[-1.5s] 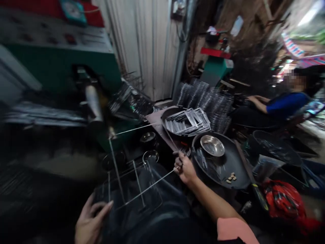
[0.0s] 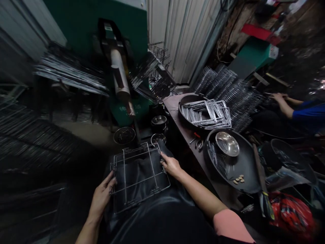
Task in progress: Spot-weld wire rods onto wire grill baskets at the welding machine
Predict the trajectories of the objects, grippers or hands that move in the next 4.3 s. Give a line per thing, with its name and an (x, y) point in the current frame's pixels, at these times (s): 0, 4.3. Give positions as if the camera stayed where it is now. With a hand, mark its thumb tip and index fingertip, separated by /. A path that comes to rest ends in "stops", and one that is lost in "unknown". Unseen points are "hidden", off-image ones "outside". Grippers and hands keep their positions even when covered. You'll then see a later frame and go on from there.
left hand: (117, 177)/(113, 172) (50, 186)/(40, 178)
right hand: (161, 163)/(159, 153) (186, 153)/(177, 137)

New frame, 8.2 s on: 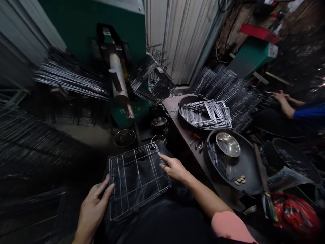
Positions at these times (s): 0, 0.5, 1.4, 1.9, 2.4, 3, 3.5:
wire grill basket: (138, 182) (136, 181) (137, 180) (96, 162) (106, 147) (109, 143) (111, 141)
left hand: (113, 184)/(111, 175) (105, 167)/(107, 168) (109, 183)/(99, 168) (122, 155)/(118, 134) (124, 145)/(123, 129) (122, 142)/(123, 127) (122, 136)/(122, 122)
right hand: (160, 166)/(156, 153) (165, 149)/(163, 145) (171, 155)/(170, 156) (148, 157)/(143, 156) (130, 149)/(125, 144) (133, 144)/(128, 143) (133, 137)/(128, 137)

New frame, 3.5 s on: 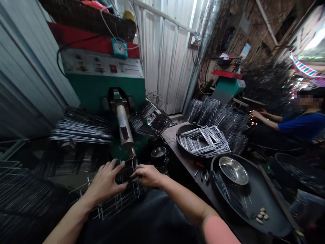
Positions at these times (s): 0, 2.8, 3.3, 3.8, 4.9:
wire grill basket: (113, 190) hidden hidden (135, 185) (137, 187)
short wire rods: hidden hidden (227, 189) (189, 192) (138, 183)
right hand: (136, 180)/(130, 180) (228, 186)/(229, 186) (227, 191)/(227, 191) (189, 190)/(187, 190) (143, 187)/(140, 189)

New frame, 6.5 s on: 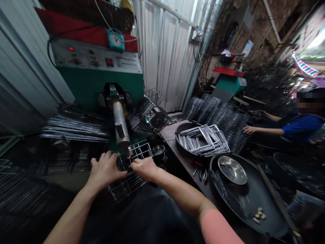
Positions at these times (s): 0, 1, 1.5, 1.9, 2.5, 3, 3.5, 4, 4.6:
wire grill basket: (129, 171) (128, 165) (127, 165) (124, 184) (102, 202) (101, 197) (103, 192) (103, 194) (105, 186)
short wire rods: (130, 165) (146, 157) (169, 175) (152, 186) (134, 185) (129, 185) (129, 177) (130, 174) (130, 164)
left hand: (123, 170)/(121, 158) (123, 162)/(116, 148) (115, 169)/(100, 157) unknown
right hand: (133, 169)/(132, 170) (143, 158)/(143, 154) (167, 170)/(167, 171) (154, 190)/(149, 187) (131, 188)/(129, 188) (130, 191)/(126, 187) (129, 182)/(126, 181) (130, 180)/(126, 180) (129, 170)/(126, 166)

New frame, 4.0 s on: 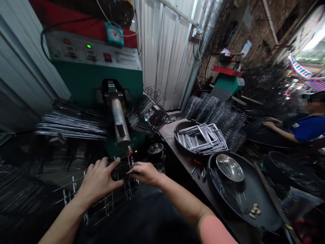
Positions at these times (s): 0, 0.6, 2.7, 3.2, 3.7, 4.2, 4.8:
wire grill basket: (102, 191) (103, 183) hidden hidden hidden (126, 192) (134, 189)
short wire rods: (129, 171) (129, 161) hidden hidden hidden hidden hidden
short wire rods: hidden hidden hidden (225, 195) (201, 179) (153, 185) (136, 182)
left hand: (119, 177)/(119, 160) (120, 167)/(119, 152) unknown
right hand: (129, 177)/(125, 177) (128, 167)/(125, 163) (220, 184)/(221, 184) (223, 188)/(225, 191) (201, 182)/(198, 177) (156, 193)/(153, 184) (138, 188)/(135, 187)

